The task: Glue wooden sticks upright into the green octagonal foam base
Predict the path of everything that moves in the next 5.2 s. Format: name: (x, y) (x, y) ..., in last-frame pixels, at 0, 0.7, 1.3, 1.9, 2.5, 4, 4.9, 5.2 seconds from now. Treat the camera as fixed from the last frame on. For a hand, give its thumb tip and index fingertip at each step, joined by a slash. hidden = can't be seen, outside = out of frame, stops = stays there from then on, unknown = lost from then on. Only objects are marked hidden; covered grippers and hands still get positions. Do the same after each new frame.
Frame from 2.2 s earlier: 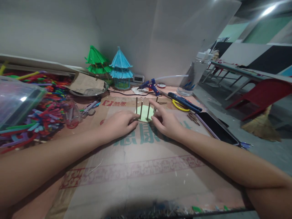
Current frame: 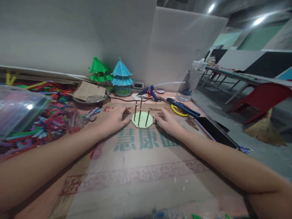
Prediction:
left hand: (132, 117)/(131, 112) (136, 124)/(136, 124) (137, 126)/(138, 126) (138, 124)/(137, 125) (134, 122)/(133, 124) (132, 119)/(131, 121) (132, 119)/(130, 121) (130, 119)/(130, 119)
right hand: (155, 118)/(151, 110) (145, 122)/(144, 121) (145, 123)/(146, 125) (144, 126)/(142, 116) (153, 112)/(150, 111) (152, 123)/(150, 121) (162, 112)/(159, 110) (163, 112)/(161, 113)

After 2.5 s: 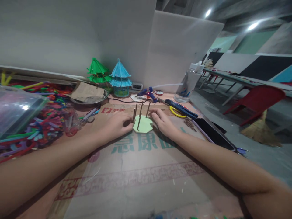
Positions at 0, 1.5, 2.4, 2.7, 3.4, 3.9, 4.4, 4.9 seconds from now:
brown wooden stick: hidden hidden (155, 113) (155, 113) (157, 114) (142, 128) (143, 133) (144, 138)
left hand: (133, 124)/(132, 125) (130, 121)/(130, 122) (130, 121)/(129, 122) (129, 120)/(129, 120) (135, 129)/(136, 131) (140, 136)/(135, 136) (140, 137)/(139, 136) (141, 144)/(142, 145)
right hand: (152, 114)/(149, 112) (151, 124)/(149, 123) (161, 114)/(158, 112) (161, 114)/(160, 114) (161, 112)/(161, 112) (150, 135)/(144, 135) (146, 136)/(144, 133) (144, 137)/(141, 137)

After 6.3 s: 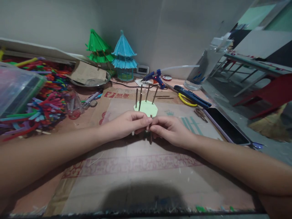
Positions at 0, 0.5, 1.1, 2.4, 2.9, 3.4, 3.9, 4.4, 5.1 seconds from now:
brown wooden stick: (151, 130) (149, 133) (149, 132) (150, 131) (146, 130) (152, 121) (150, 121) (152, 116) (130, 77)
blue hot glue gun: (154, 75) (154, 75) (154, 75) (154, 75) (154, 75) (154, 75) (153, 75) (178, 53) (177, 60)
left hand: (156, 121)/(146, 130) (156, 123)/(149, 122) (154, 119)/(150, 122) (155, 133)/(152, 132) (154, 121)/(148, 124) (155, 126)/(150, 123) (155, 122)/(148, 121) (155, 121)/(152, 114) (131, 78)/(132, 80)
right hand: (148, 128)/(151, 133) (147, 129)/(150, 136) (146, 130)/(149, 135) (147, 135)/(154, 138) (152, 125)/(155, 134) (166, 93)/(165, 84) (156, 86)/(158, 80) (167, 61)/(166, 70) (172, 73)/(167, 85)

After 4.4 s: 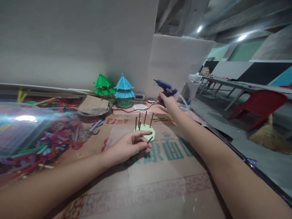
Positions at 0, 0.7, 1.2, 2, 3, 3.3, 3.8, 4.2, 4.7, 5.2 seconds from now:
brown wooden stick: (150, 140) (131, 110) (130, 110) (131, 110) (131, 111) (132, 111) (131, 111) (136, 110) (129, 105) (131, 106)
blue hot glue gun: (165, 87) (163, 100) (161, 102) (160, 103) (159, 104) (160, 104) (160, 103) (151, 95) (148, 100) (148, 100)
left hand: (153, 145)/(150, 138) (131, 111)/(132, 111) (131, 111)/(131, 111) (133, 111)/(131, 111) (132, 112)/(132, 111) (133, 113)/(133, 111) (132, 111)/(132, 111) (134, 113)/(137, 108) (126, 106)/(127, 105) (125, 107)/(128, 106)
right hand: (158, 92)/(158, 97) (162, 106)/(160, 112) (162, 109)/(156, 115) (160, 109)/(164, 117) (159, 110)/(163, 116) (159, 109)/(162, 116) (158, 108)/(161, 115) (151, 100)/(152, 102) (147, 103)/(149, 104) (154, 105)/(156, 104)

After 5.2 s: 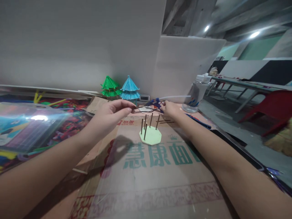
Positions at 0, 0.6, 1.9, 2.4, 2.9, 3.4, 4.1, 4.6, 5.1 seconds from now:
brown wooden stick: (138, 108) (137, 107) (140, 109) (141, 112) (142, 114) (135, 91) (157, 110) (162, 122) (158, 132)
left hand: (133, 109)/(135, 108) (132, 108)/(134, 107) (135, 111)/(136, 110) (137, 112)/(138, 112) (137, 114)/(138, 114) (136, 99)/(128, 95) (158, 121)/(152, 102) (138, 101)/(135, 100) (146, 130)/(144, 120)
right hand: (160, 107)/(161, 106) (144, 115)/(143, 116) (151, 114)/(149, 112) (149, 115)/(148, 116) (150, 115)/(149, 115) (156, 93)/(156, 97) (158, 127)/(144, 119) (160, 122)/(159, 125) (155, 133)/(157, 135)

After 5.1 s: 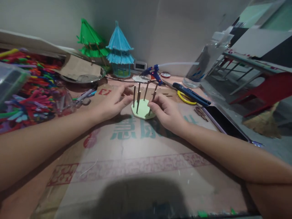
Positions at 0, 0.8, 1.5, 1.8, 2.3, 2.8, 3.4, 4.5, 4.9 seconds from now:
brown wooden stick: (152, 103) (149, 107) (148, 107) (148, 108) (148, 108) (148, 109) (147, 109) stops
left hand: (138, 100)/(137, 90) (140, 109)/(143, 98) (140, 110)/(142, 96) (140, 110)/(143, 96) (140, 110)/(143, 96) (140, 110)/(144, 96) (140, 110)/(142, 98) (144, 85)/(144, 86) (144, 87)/(144, 88)
right hand: (148, 104)/(151, 107) (145, 107)/(148, 110) (144, 108)/(148, 111) (144, 109)/(148, 112) (143, 109)/(147, 112) (143, 109)/(147, 112) (143, 110)/(144, 97) (158, 82)/(158, 80) (156, 83)/(154, 82)

